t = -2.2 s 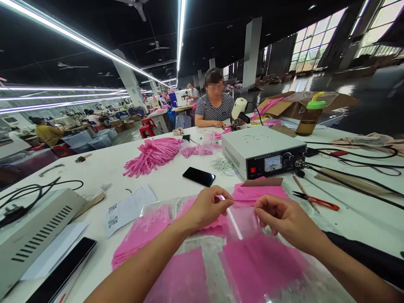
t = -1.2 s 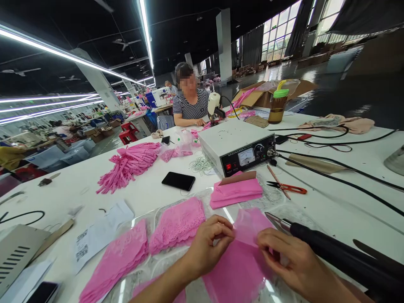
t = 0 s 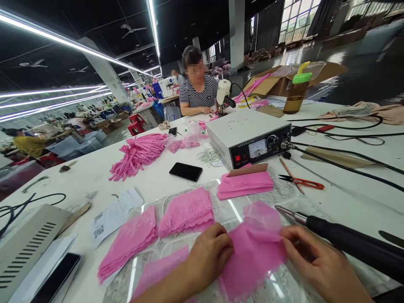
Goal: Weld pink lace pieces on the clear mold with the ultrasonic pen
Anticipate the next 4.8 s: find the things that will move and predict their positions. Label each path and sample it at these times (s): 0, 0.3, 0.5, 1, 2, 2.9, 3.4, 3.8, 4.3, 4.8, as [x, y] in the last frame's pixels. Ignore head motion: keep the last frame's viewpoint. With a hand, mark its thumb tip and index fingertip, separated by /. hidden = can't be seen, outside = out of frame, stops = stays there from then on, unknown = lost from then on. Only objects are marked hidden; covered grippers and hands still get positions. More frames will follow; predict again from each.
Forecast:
small sheer pink mesh piece: [261, 221] [263, 221] [263, 221] [263, 219] [262, 219] [244, 226] [243, 225] [246, 221] [257, 177] [230, 191]
pink mesh fabric panel: [249, 259] [249, 260] [248, 260] [245, 244] [254, 265] [226, 241] [229, 246] [248, 235] [243, 184] [211, 187]
left hand: [229, 249]/[234, 254] [228, 246]/[231, 252] [227, 246]/[231, 251] [218, 236]/[218, 243] [272, 258]/[255, 235] [217, 210]/[228, 225] [230, 231]/[231, 230] [241, 231]/[249, 233] [255, 172]/[260, 172] [216, 164]/[221, 165]
right hand: [282, 240]/[285, 247] [284, 242]/[287, 248] [284, 241]/[287, 247] [282, 240]/[286, 244] [273, 240]/[275, 248] [263, 248]/[261, 249] [261, 245]/[263, 251] [257, 226]/[262, 237] [263, 179]/[265, 179] [229, 197]/[227, 194]

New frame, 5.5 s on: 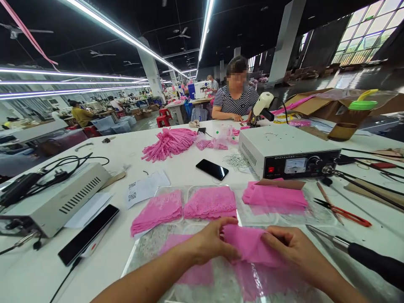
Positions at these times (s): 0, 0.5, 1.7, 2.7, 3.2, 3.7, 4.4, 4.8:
pink mesh fabric panel: [247, 244] [251, 239] [253, 251] [255, 252] [252, 247] [257, 251] [261, 253] [261, 252]
left hand: [244, 259]/[238, 224] [235, 235]/[232, 222] [241, 246]/[238, 236] [252, 246]/[251, 232] [227, 230]/[234, 230] [239, 241]/[239, 239] [251, 249]/[254, 255] [251, 239]/[256, 251]
right hand: [259, 233]/[274, 254] [279, 236]/[269, 235] [242, 252]/[250, 267] [246, 244]/[256, 257] [260, 233]/[264, 242] [260, 234]/[260, 243] [262, 241]/[268, 253] [267, 244]/[273, 254]

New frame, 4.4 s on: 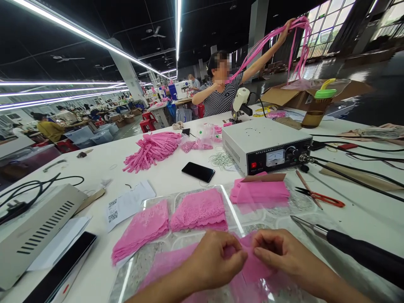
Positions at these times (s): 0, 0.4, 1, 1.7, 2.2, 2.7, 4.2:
pink mesh fabric panel: [251, 261] [251, 259] [252, 255] [248, 261] [249, 258] [250, 256] [266, 267]
left hand: [241, 257]/[245, 263] [240, 246]/[246, 258] [238, 246]/[243, 246] [231, 250]/[234, 253] [241, 239]/[231, 243] [235, 232]/[226, 237] [239, 235]/[231, 239]
right hand: [250, 249]/[258, 259] [255, 250]/[262, 259] [269, 248]/[269, 260] [269, 258]/[270, 270] [260, 244]/[263, 247] [248, 220]/[253, 225] [254, 223]/[254, 225]

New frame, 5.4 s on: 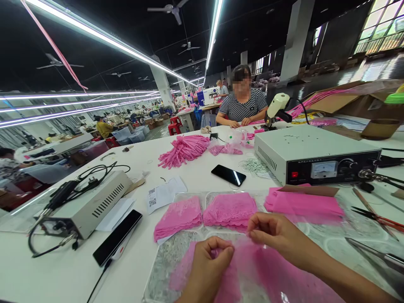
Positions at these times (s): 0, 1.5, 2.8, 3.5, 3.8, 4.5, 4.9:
pink mesh fabric panel: [271, 271] [290, 285] [294, 273] stops
thin pink mesh sheet: [224, 274] outside [185, 272] [185, 268] [179, 269] [199, 266] [205, 269]
left hand: [236, 248]/[232, 255] [262, 269]/[255, 280] [169, 251]/[174, 252] [174, 251]/[178, 251] [168, 248]/[173, 251] [199, 239]/[208, 245] [212, 245]/[222, 253]
right hand: [250, 234]/[253, 238] [269, 249]/[271, 251] [191, 243]/[196, 249] [192, 248]/[197, 257] [193, 251]/[199, 259] [214, 270]/[221, 278] [225, 283]/[233, 292]

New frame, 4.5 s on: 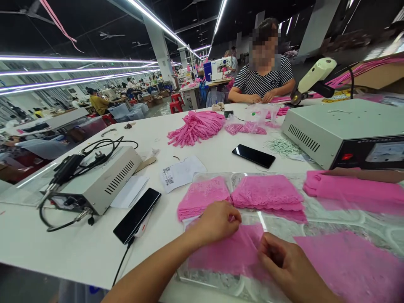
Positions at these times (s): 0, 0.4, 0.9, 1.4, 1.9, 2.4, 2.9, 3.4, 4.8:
thin pink mesh sheet: [237, 248] [242, 250] [251, 246] [252, 243] [253, 246] [253, 243] [257, 235] stops
left hand: [233, 221]/[244, 227] [247, 227]/[261, 236] [243, 225]/[253, 230] [242, 221]/[252, 226] [251, 224]/[261, 230] [250, 222]/[257, 228] [253, 218]/[255, 212] [313, 214]/[304, 208] outside/[378, 249]
right hand: [260, 255]/[269, 263] [271, 267]/[283, 277] [265, 262]/[272, 268] [267, 265]/[278, 271] [267, 261]/[275, 269] [270, 256]/[280, 266] unknown

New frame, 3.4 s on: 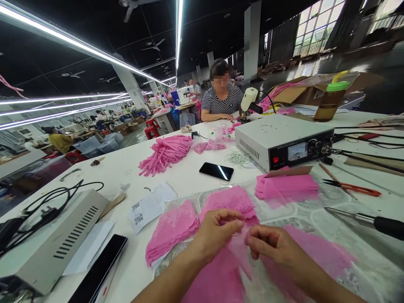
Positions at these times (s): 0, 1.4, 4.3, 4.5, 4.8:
left hand: [248, 226]/[246, 221] [308, 239]/[297, 243] unknown
right hand: [243, 239]/[252, 255] [293, 225]/[274, 212] [296, 223]/[297, 232] [294, 226]/[296, 235] [289, 225]/[292, 234]

